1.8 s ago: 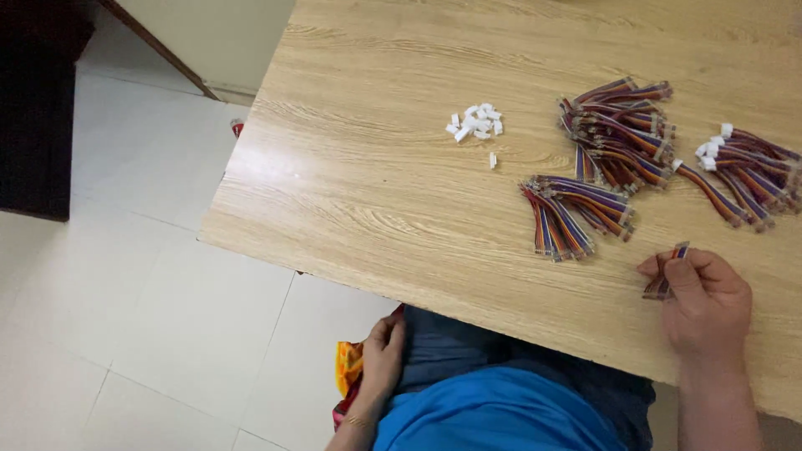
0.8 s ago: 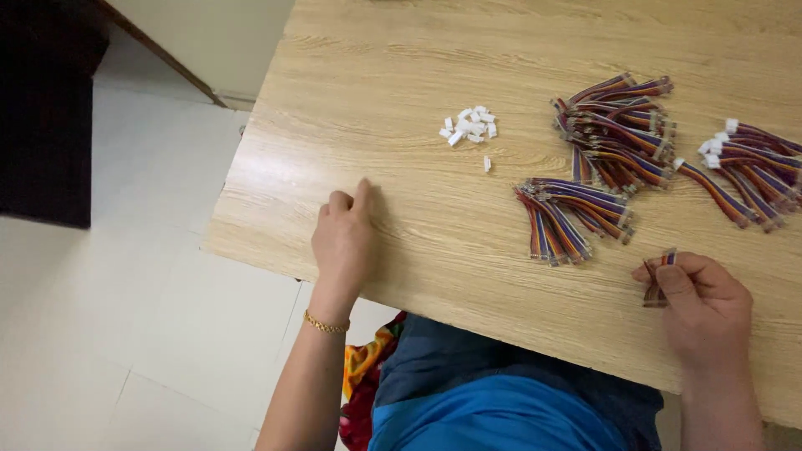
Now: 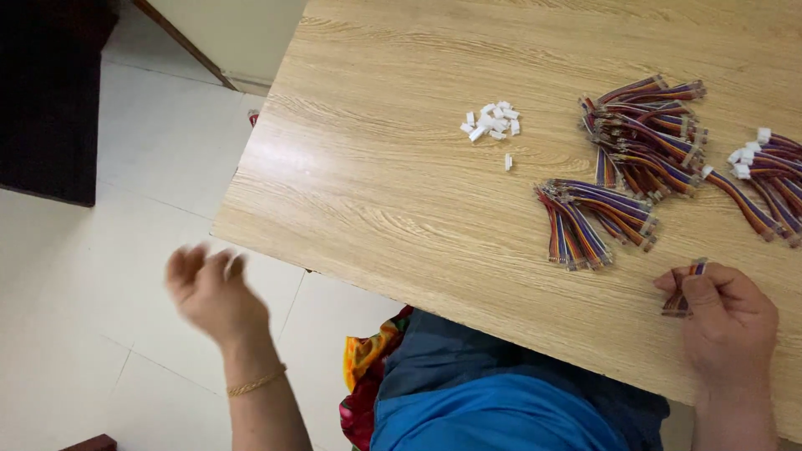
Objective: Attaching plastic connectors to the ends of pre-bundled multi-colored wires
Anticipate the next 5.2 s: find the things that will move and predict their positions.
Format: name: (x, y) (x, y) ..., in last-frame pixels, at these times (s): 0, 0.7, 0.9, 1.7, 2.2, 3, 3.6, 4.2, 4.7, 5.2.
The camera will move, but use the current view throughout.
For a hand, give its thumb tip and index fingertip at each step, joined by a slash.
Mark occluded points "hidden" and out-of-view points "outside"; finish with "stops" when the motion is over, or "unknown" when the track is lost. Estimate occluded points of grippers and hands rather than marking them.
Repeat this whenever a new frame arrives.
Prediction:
multi-colored ribbon wire: (684, 288) (681, 284) (678, 285) (618, 271) (614, 282) (608, 276) (615, 258) (609, 253) (614, 257) (616, 260)
white plastic connector: (508, 162) (508, 162) (508, 162) (508, 162) (508, 162) (543, 200) (581, 240) (578, 238) (577, 236) (582, 241)
left hand: (227, 259)/(195, 251) (276, 272)/(297, 259) (353, 306)/(393, 326) (536, 218)/(559, 237) (605, 269)/(603, 263) (525, 170)/(498, 152) (573, 242)/(602, 225) (577, 238)/(585, 211) (572, 233)/(592, 214) (574, 236)/(595, 218)
right hand: (691, 276)/(690, 275) (686, 273)/(681, 276) (684, 275)/(683, 273) (619, 264)/(614, 270) (615, 283)/(614, 289) (608, 272)/(600, 282) (614, 257)/(607, 264) (612, 252)/(606, 261) (621, 256)/(615, 268) (622, 261)/(617, 274)

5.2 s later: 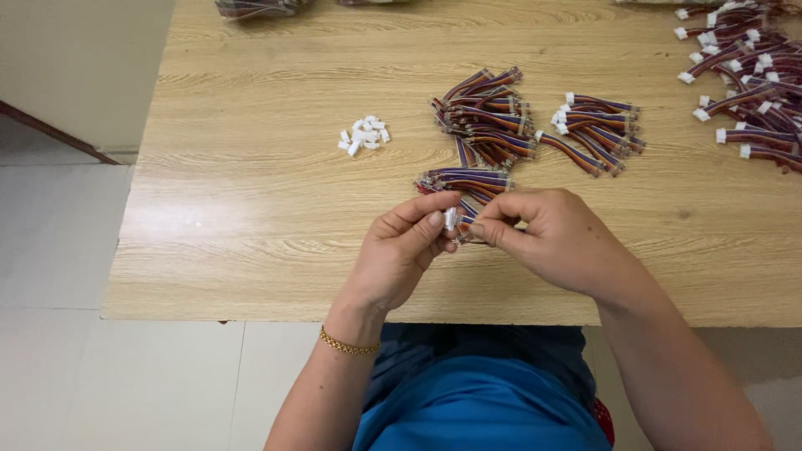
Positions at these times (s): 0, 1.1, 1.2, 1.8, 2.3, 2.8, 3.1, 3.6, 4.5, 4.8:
multi-colored ribbon wire: (471, 224) (472, 223) (472, 223) (474, 219) (478, 218) (494, 226) stops
white plastic connector: (451, 218) (450, 220) (451, 220) (454, 218) (456, 214) (464, 216) (467, 219) stops
left hand: (441, 215)/(455, 196) (442, 218)/(453, 199) (443, 218)/(452, 199) (443, 216)/(454, 197) (454, 221)/(458, 196) (453, 221)/(461, 200) (456, 224)/(463, 203) stops
right hand: (475, 224)/(476, 236) (474, 227)/(481, 236) (476, 225)/(483, 235) (478, 223)/(476, 228) (481, 224)/(486, 227) (488, 224)/(495, 229) (496, 224)/(501, 230) (488, 228)/(495, 235) (495, 227)/(501, 238) (490, 231)/(500, 242)

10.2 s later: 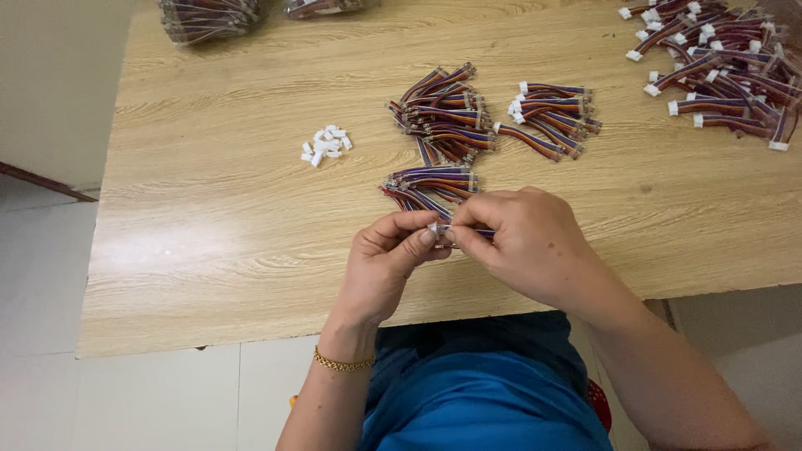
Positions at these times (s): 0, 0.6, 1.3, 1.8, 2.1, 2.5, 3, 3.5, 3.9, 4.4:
multi-colored ribbon wire: (461, 232) (458, 232) (453, 234) (449, 238) (451, 235) (448, 238) (443, 228) (446, 215) (440, 217) (439, 215)
white plastic connector: (434, 228) (434, 228) (432, 230) (432, 232) (433, 233) (434, 235) (431, 227) (418, 211) (423, 216) (424, 215)
left hand: (431, 233)/(435, 214) (433, 232)/(437, 216) (432, 237)/(434, 217) (430, 238)/(433, 221) (438, 241)/(436, 223) (436, 241)/(437, 225) (432, 235)/(433, 219) (419, 216)/(420, 201) (425, 223)/(426, 208) (427, 220)/(426, 204)
right hand: (456, 229)/(461, 233) (457, 230)/(465, 235) (454, 234)/(464, 238) (454, 233)/(468, 239) (456, 227)/(470, 235) (451, 234)/(464, 238) (443, 229)/(465, 234) (440, 220)/(448, 229) (445, 218)/(454, 225) (445, 212)/(453, 219)

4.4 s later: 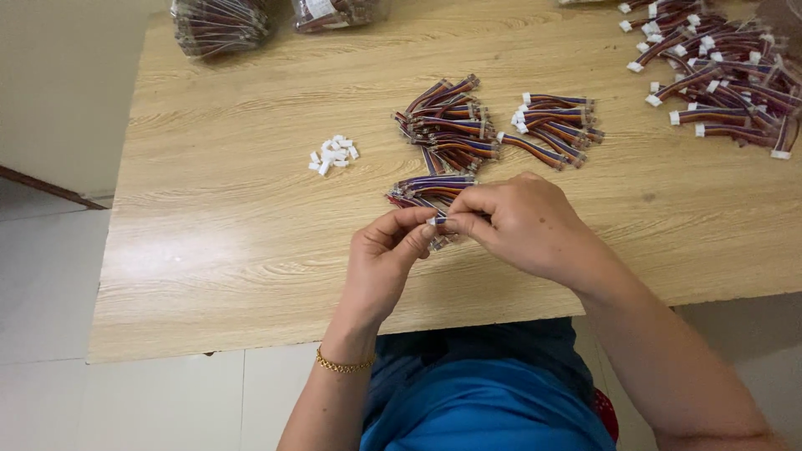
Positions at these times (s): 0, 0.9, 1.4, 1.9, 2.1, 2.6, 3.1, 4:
multi-colored ribbon wire: (446, 222) (441, 227) (439, 231) (456, 199) (458, 203) (455, 205) (455, 194) (444, 220)
white plastic connector: (431, 222) (428, 226) (429, 227) (414, 195) (417, 200) (414, 201) (415, 185) (425, 215)
left hand: (434, 227)/(433, 212) (428, 231)/(428, 214) (430, 234)/(429, 218) (396, 201)/(398, 183) (407, 212)/(413, 202) (412, 214)/(415, 211) (412, 210)/(416, 214) (420, 217)/(422, 202)
right hand: (453, 219)/(460, 227) (445, 228)/(455, 232) (440, 228)/(457, 234) (464, 213)/(469, 223) (467, 215)/(471, 224) (464, 218)/(468, 224) (462, 208)/(464, 201) (437, 228)/(446, 236)

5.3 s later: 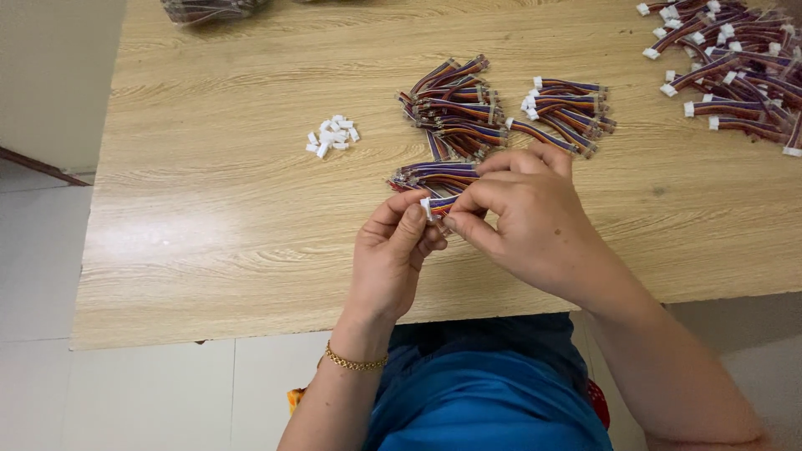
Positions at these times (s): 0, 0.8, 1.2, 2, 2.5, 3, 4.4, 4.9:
multi-colored ribbon wire: (449, 207) (449, 206) (454, 208) (459, 185) (561, 101) (590, 106) stops
white plastic connector: (426, 207) (429, 204) (432, 207) (431, 185) (532, 97) (574, 76) stops
left hand: (420, 211)/(425, 197) (423, 211)/(427, 198) (426, 214)/(428, 200) (418, 187)/(421, 176) (391, 204)/(378, 199) (414, 212)/(409, 234) (475, 224)/(482, 219) (478, 232)/(482, 231)
right hand: (450, 218)/(460, 221) (449, 216)/(456, 220) (445, 220)/(455, 221) (453, 200)/(451, 206) (571, 108)/(566, 105) (477, 189)/(487, 170) (488, 199)/(480, 189) (482, 206)/(471, 199)

